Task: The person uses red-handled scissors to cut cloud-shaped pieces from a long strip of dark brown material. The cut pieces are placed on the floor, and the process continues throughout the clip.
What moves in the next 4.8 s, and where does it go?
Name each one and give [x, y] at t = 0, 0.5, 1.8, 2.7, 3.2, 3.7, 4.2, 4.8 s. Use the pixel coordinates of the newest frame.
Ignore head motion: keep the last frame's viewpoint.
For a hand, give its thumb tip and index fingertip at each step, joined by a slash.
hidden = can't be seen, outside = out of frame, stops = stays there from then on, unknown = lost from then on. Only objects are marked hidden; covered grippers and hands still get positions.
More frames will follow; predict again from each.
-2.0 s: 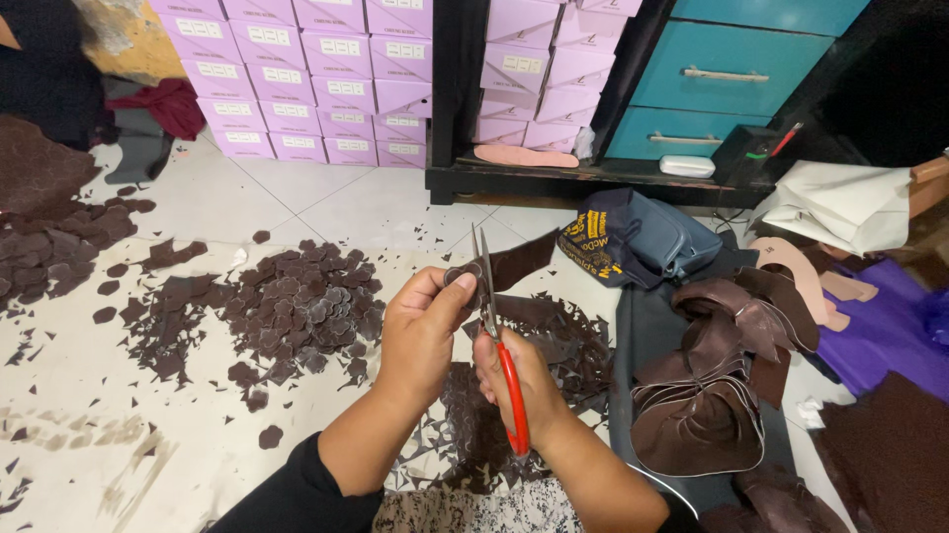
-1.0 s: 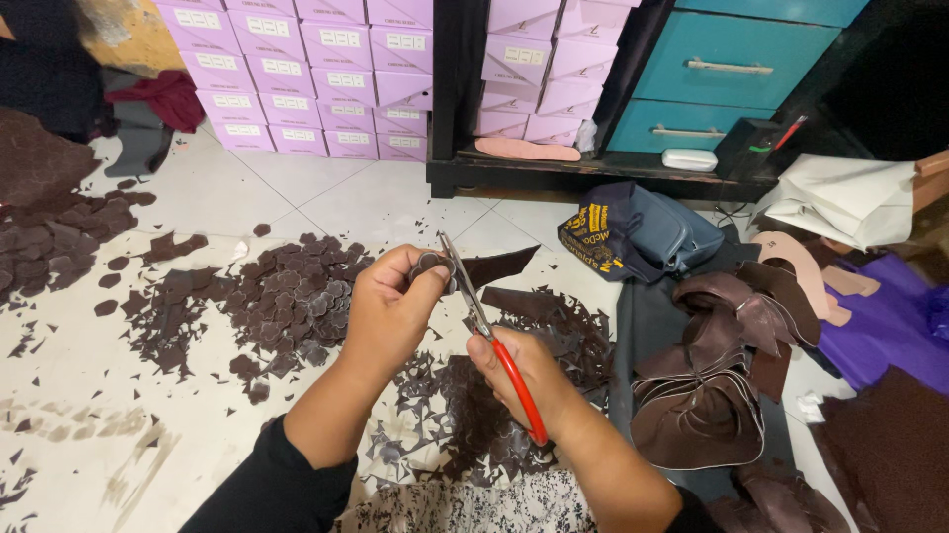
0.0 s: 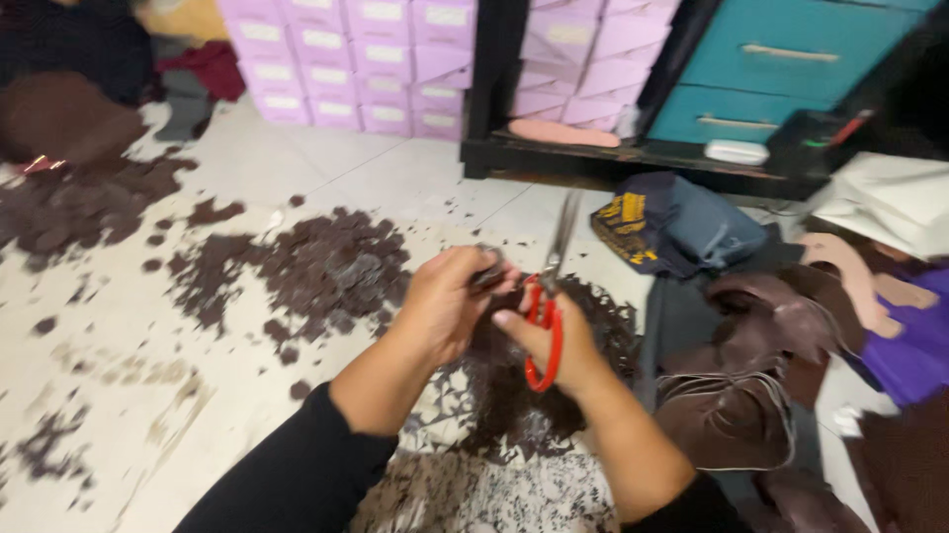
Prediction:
red-handled scissors: [549, 289] [563, 277] [589, 275] [552, 284] [560, 283] [510, 315] [518, 312] [518, 309]
small brown cloud-shaped cutout: [486, 271] [352, 266] hidden hidden hidden hidden hidden hidden
brown strip with cloud outlines: hidden [534, 321] [528, 304] [501, 319] [462, 230] [478, 212] [502, 218] [504, 218]
left hand: [486, 253]/[496, 259] [382, 272]/[359, 265] [506, 281]/[517, 280] [477, 288]/[482, 263] [450, 241]/[447, 224] [463, 230]/[456, 225] [484, 240]/[478, 231] [488, 241]/[482, 234]
right hand: [499, 320]/[525, 311] [530, 302]/[547, 306] [546, 295]/[560, 294] [524, 312]/[534, 302] [519, 305]/[532, 300] [480, 336]/[490, 340] [486, 331]/[493, 333] [503, 307]/[493, 333]

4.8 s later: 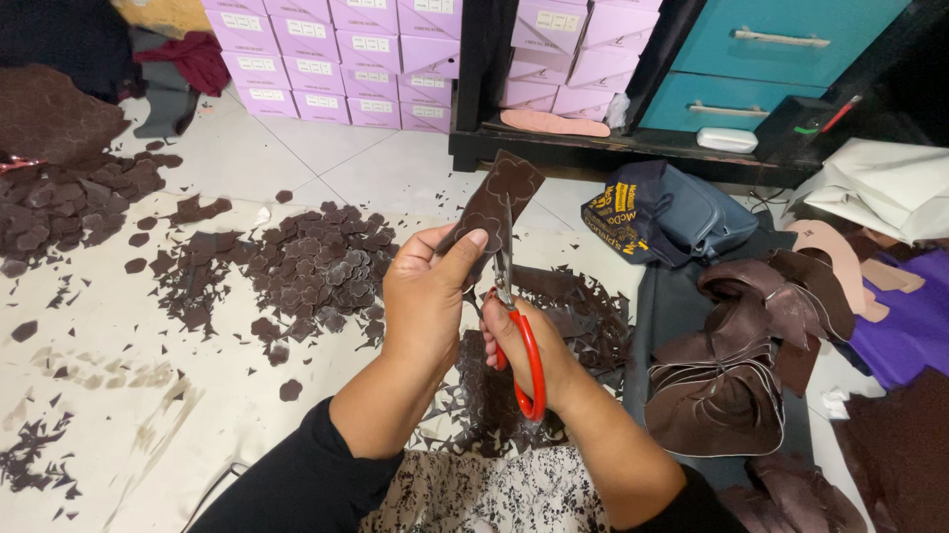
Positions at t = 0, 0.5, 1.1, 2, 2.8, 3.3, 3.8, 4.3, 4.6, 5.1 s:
brown strip with cloud outlines: [492, 212] [487, 206] [491, 211] [483, 216] [489, 218] [480, 222] [475, 221] [472, 218] [483, 228] [479, 228]
left hand: [477, 236]/[470, 229] [468, 233]/[457, 229] [474, 237]/[463, 232] [463, 236]/[454, 232] [473, 241]/[462, 234] [473, 245]/[458, 248] [471, 246]/[453, 248] [469, 243]/[449, 245] [473, 251]/[454, 252] [469, 247]/[447, 248]
right hand: [493, 303]/[484, 329] [493, 302]/[489, 330] [492, 309]/[482, 316] [494, 309]/[489, 328] [496, 313]/[497, 331] [497, 307]/[499, 333] [495, 304]/[498, 338] stops

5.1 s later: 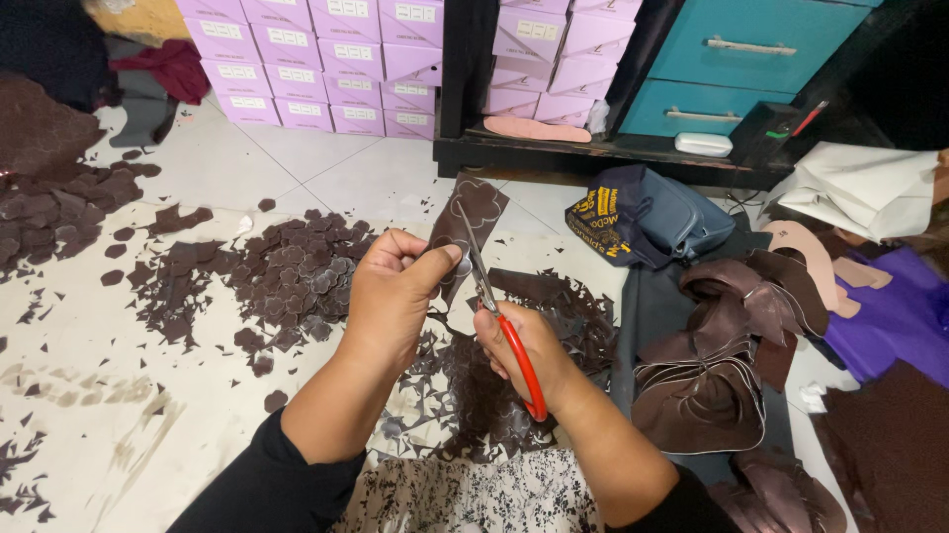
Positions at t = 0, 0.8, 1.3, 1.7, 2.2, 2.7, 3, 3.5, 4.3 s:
red-handled scissors: [494, 311] [507, 294] [490, 310] [486, 310] [496, 304] [494, 308] [491, 308] [490, 311] [516, 289]
brown strip with cloud outlines: [463, 230] [483, 216] [465, 230] [460, 231] [466, 233] [456, 235] [455, 240] [453, 244] [500, 215]
left hand: [452, 248]/[431, 250] [475, 264]/[492, 310] [462, 246]/[480, 254] [459, 243]/[465, 247] [465, 247]/[472, 253] [450, 247]/[454, 252] [451, 250]/[454, 253] [448, 252]/[449, 256] [485, 319]/[502, 308]
right hand: [480, 312]/[486, 345] [486, 295]/[489, 317] [470, 311]/[468, 324] [465, 310]/[471, 334] [486, 303]/[484, 335] [479, 312]/[490, 344] [475, 316]/[486, 341] [476, 314]/[493, 348] [503, 287]/[497, 317]

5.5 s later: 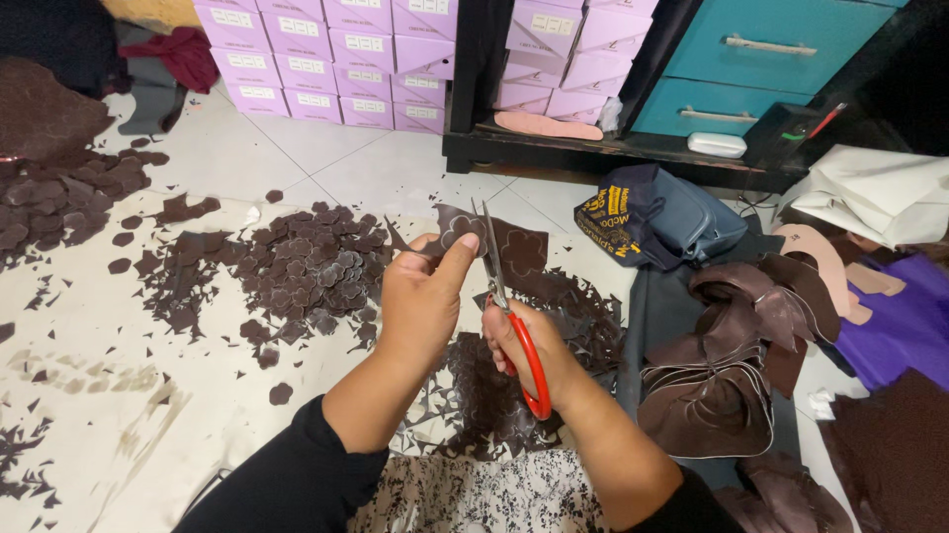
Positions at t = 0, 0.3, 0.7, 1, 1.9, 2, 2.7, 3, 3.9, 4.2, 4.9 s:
brown strip with cloud outlines: [474, 241] [473, 238] [467, 237] [462, 236] [473, 246] [473, 246] [468, 243] [462, 239] [452, 244] [452, 242] [442, 230]
left hand: [469, 241]/[475, 245] [467, 239]/[473, 243] [460, 237]/[465, 246] [457, 235]/[462, 244] [465, 241]/[457, 239] [464, 240]/[449, 241] [464, 240]/[444, 252] [458, 239]/[449, 244] [450, 238]/[441, 238] [456, 236]/[448, 233] [458, 236]/[445, 225]

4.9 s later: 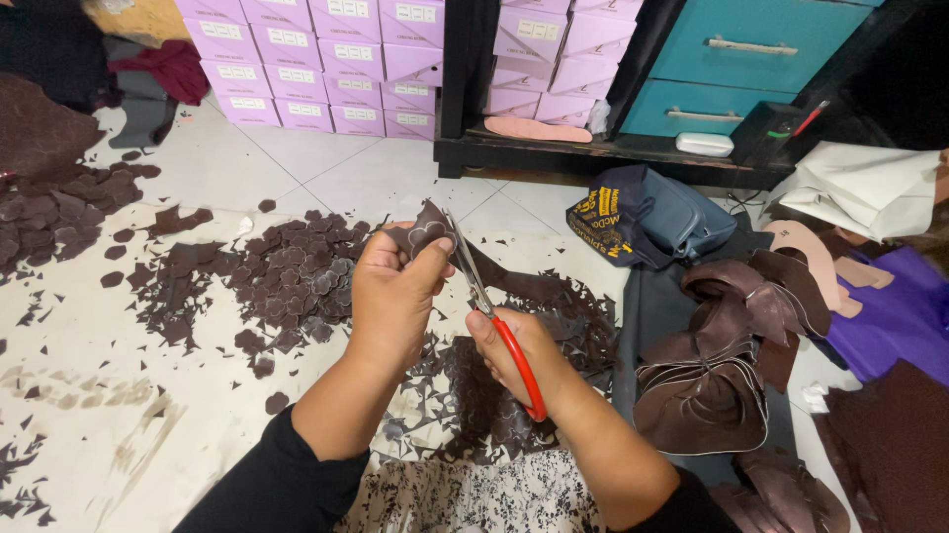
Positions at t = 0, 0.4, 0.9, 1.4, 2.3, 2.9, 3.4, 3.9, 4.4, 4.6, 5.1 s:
brown strip with cloud outlines: [430, 237] [435, 242] [432, 239] [439, 244] [433, 242] [441, 235] [441, 237] [451, 241] [455, 248] [454, 247] [444, 242]
left hand: [446, 242]/[434, 231] [454, 248]/[439, 233] [445, 242]/[436, 238] [452, 252]/[438, 235] [442, 245]/[428, 234] [449, 242]/[436, 237] [449, 241]/[440, 238] [457, 249]/[453, 250] [463, 249]/[456, 257] [461, 250]/[456, 259] [449, 241]/[440, 246]

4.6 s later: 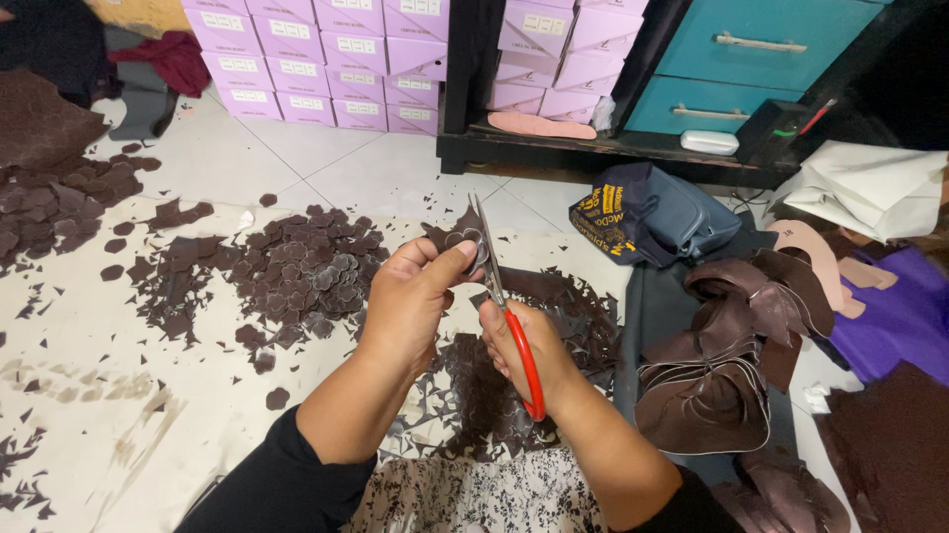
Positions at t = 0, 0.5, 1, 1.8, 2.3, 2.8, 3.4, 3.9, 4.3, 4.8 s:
brown strip with cloud outlines: [460, 244] [450, 239] [453, 242] [438, 236] [454, 230] [450, 230] [453, 233] [444, 234] [452, 230] [452, 235]
left hand: [467, 248]/[462, 257] [455, 238]/[446, 244] [461, 244]/[453, 245] [447, 243]/[439, 239] [475, 252]/[468, 244] [457, 243]/[462, 246] [463, 244]/[465, 245] [450, 243]/[454, 248] [447, 240]/[458, 244] [454, 239]/[463, 244]

